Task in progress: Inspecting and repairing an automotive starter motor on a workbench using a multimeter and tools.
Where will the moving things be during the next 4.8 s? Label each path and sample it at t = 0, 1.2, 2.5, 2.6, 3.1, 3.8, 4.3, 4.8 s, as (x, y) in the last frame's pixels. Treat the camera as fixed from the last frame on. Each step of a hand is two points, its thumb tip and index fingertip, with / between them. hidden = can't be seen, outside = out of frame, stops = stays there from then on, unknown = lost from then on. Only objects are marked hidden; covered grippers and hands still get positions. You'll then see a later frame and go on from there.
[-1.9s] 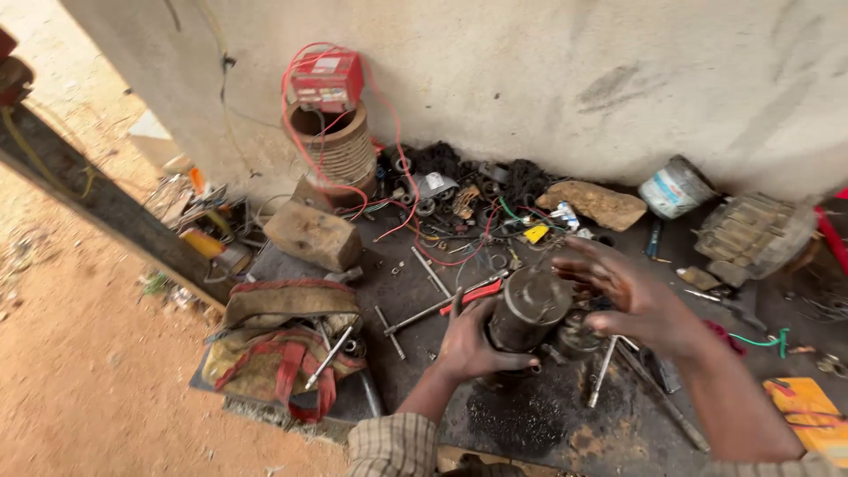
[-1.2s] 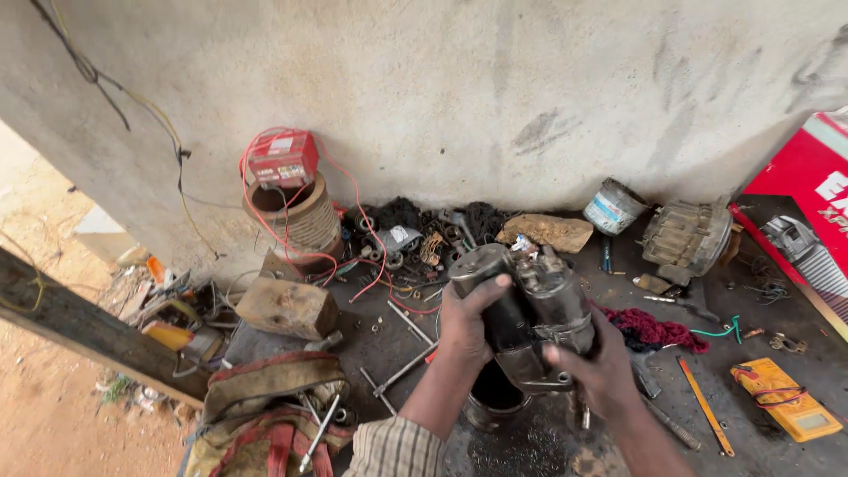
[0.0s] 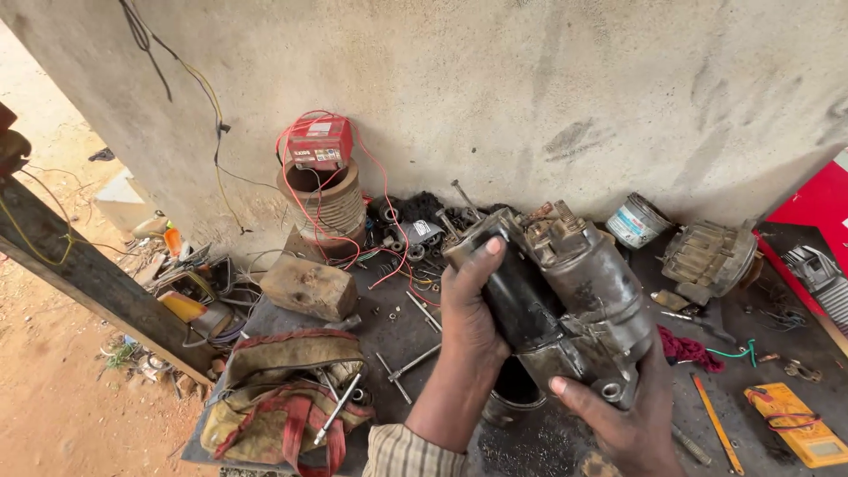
starter motor body with solenoid: (586, 325) (604, 341) (617, 348) (610, 350) (601, 352) (598, 355) (546, 341) (536, 362)
black cylindrical motor casing: (510, 285) (520, 274) (532, 280) (527, 281) (522, 299) (518, 300) (502, 299) (501, 333)
left hand: (493, 246)/(502, 236) (518, 220)/(528, 231) (546, 250)/(537, 240) (539, 250)/(529, 242) (537, 275)/(527, 266) (533, 285)/(525, 267) (530, 305)/(502, 265) (522, 356)/(504, 305)
right hand: (562, 379)/(604, 304) (592, 393)/(615, 304) (608, 397)/(625, 312) (609, 390)/(618, 311) (601, 399)/(605, 329) (596, 397)/(596, 316) (526, 361)/(559, 297) (530, 393)/(555, 345)

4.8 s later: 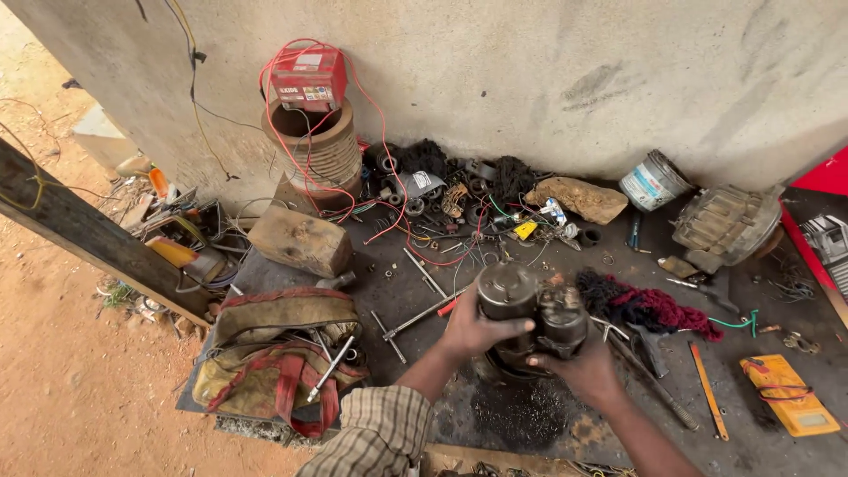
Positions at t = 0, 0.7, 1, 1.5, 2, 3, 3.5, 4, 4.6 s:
starter motor body with solenoid: (543, 334) (579, 339) (589, 347) (567, 333) (537, 338) (536, 345) (534, 340) (541, 333) (560, 325)
black cylindrical motor casing: (507, 302) (550, 297) (558, 304) (551, 296) (507, 305) (512, 302) (513, 302) (521, 296) (708, 289)
left hand: (532, 333)/(513, 273) (555, 345)/(552, 268) (560, 350)/(541, 266) (551, 356)/(539, 270) (542, 362)/(529, 286) (539, 367)/(533, 290) (540, 371)/(538, 295) (537, 372)/(540, 298) (534, 363)/(531, 276)
right hand: (533, 363)/(562, 314) (537, 355)/(564, 339) (540, 363)/(566, 336) (619, 363)/(629, 271) (529, 330)/(515, 266) (537, 330)/(529, 275) (540, 324)/(537, 273) (543, 315)/(538, 261) (784, 277)/(754, 254)

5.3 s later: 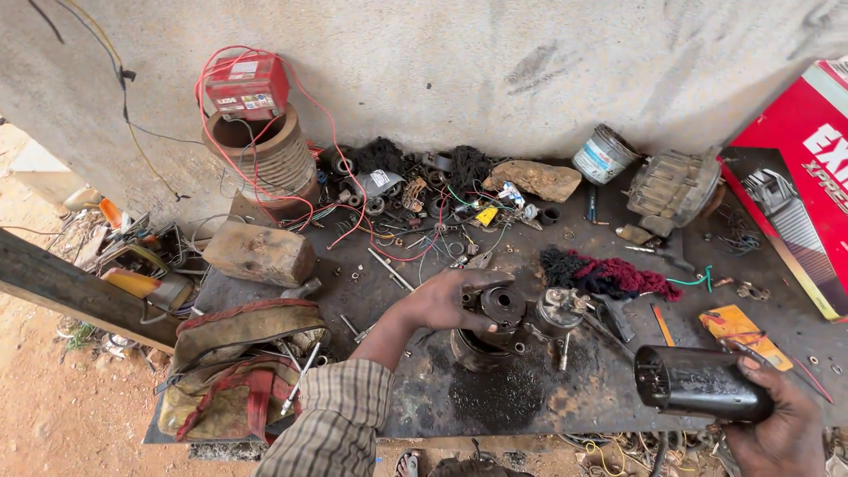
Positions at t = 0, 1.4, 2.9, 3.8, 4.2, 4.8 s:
black cylindrical motor casing: (702, 383) (659, 353) (602, 356) stops
maroon and black yarn rag: (607, 274) (607, 274) (765, 259) (425, 378) (443, 367) (613, 423)
left hand: (488, 334)/(509, 281) (381, 390)/(379, 359) (484, 383)/(515, 375) (370, 365)/(451, 344) (272, 337)/(370, 295) (320, 320)/(411, 296)
right hand: (752, 365)/(738, 349) (700, 338)/(693, 335) (797, 319)/(802, 312) (423, 367)/(414, 357) (491, 305)/(462, 313) (663, 405)/(635, 388)

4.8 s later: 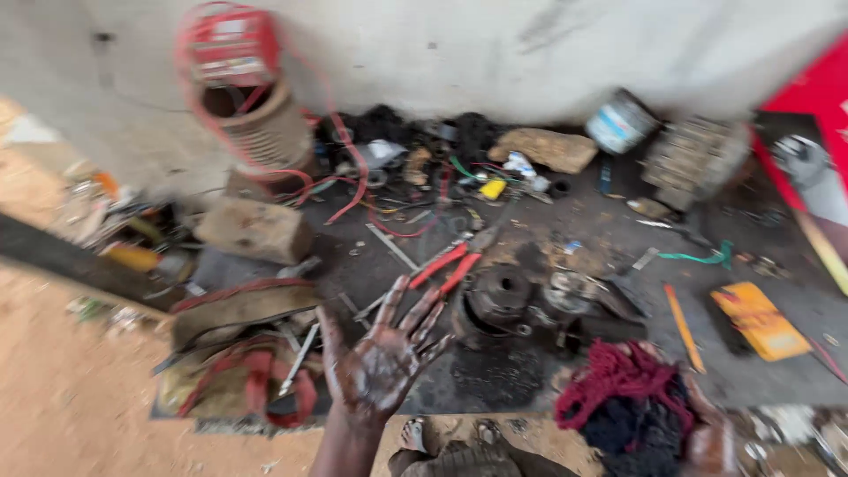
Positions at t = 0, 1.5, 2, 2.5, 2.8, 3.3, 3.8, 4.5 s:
black cylindrical motor casing: (612, 331) (612, 331) (612, 331) (612, 331) (612, 331) (632, 335) (645, 345) (650, 372)
maroon and black yarn rag: (625, 404) outside outside (684, 470) outside outside (759, 351) (767, 426)
left hand: (320, 311)/(415, 281) (528, 446)/(559, 430) outside (673, 467)/(661, 429) (647, 401)/(640, 332) (666, 375)/(651, 310) (689, 339)/(680, 326) (686, 375)/(664, 347)
right hand: (676, 383)/(647, 365) outside outside (792, 463)/(789, 457) (845, 467)/outside outside (744, 386)/(756, 357) (729, 411)/(723, 398)

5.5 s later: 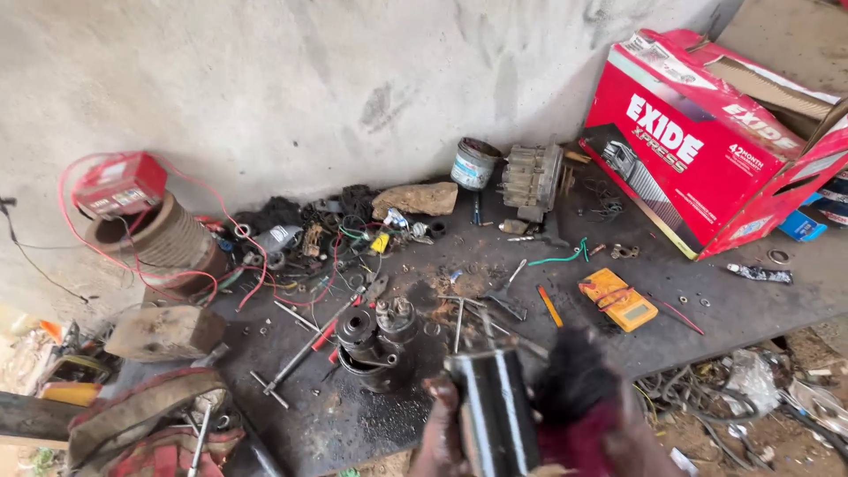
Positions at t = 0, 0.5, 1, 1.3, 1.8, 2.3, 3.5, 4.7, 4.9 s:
black cylindrical motor casing: (494, 411) (464, 405) (457, 407) (464, 417) (465, 419) (484, 410) (495, 428) (470, 392) (489, 425)
maroon and black yarn rag: (580, 404) (599, 394) (624, 466) outside outside hidden (470, 392) (475, 424) (484, 422)
left hand: (437, 390)/(508, 366) (399, 380)/(479, 343) (397, 378)/(478, 350) (404, 385)/(486, 362) (416, 388)/(489, 373) (445, 365)/(510, 375) (466, 376)/(500, 371) (449, 380)/(490, 368) (425, 371)/(491, 361)
right hand: (594, 353)/(570, 346) (632, 334)/(600, 327) (657, 435)/(619, 440) outside outside unknown

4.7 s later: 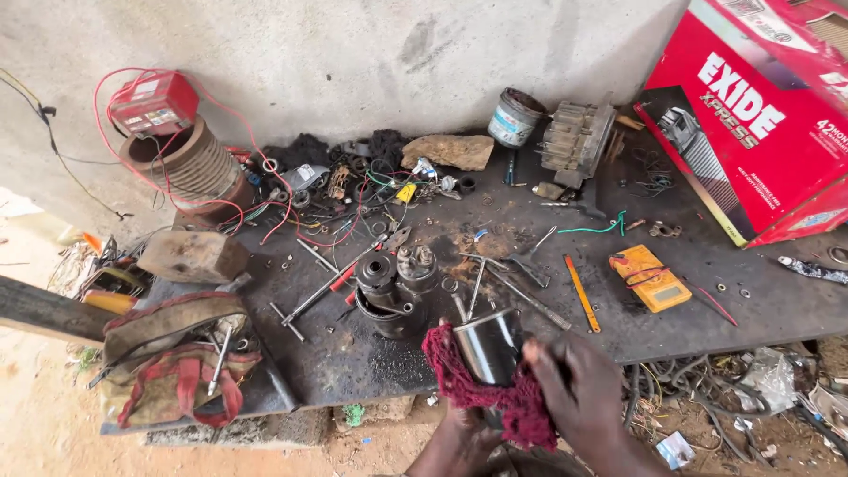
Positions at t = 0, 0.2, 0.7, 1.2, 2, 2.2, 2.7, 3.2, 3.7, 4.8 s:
black cylindrical motor casing: (489, 358) (505, 393) (471, 354) (509, 381) (463, 377) (483, 370) (464, 369) (499, 345) (561, 301) (548, 333)
maroon and black yarn rag: (493, 391) (502, 390) (460, 378) (511, 350) (476, 381) (477, 389) (518, 362) (499, 409) (524, 308) (484, 281)
left hand: (471, 343)/(515, 338) (448, 331)/(517, 331) (428, 339)/(489, 334) (508, 348)/(488, 328) (407, 356)/(473, 341) (408, 347)/(481, 344) (386, 349)/(474, 336) (421, 307)/(487, 313) (566, 396)/(557, 324) (512, 351)/(499, 274)
right hand: (530, 351)/(548, 361) (525, 304)/(527, 309) (501, 363)/(496, 326) (530, 335)/(516, 321) (496, 367)/(491, 326) (488, 367)/(471, 351) (535, 335)/(533, 328) (526, 305)/(503, 312) (616, 277)/(534, 274) (618, 300)/(533, 283)

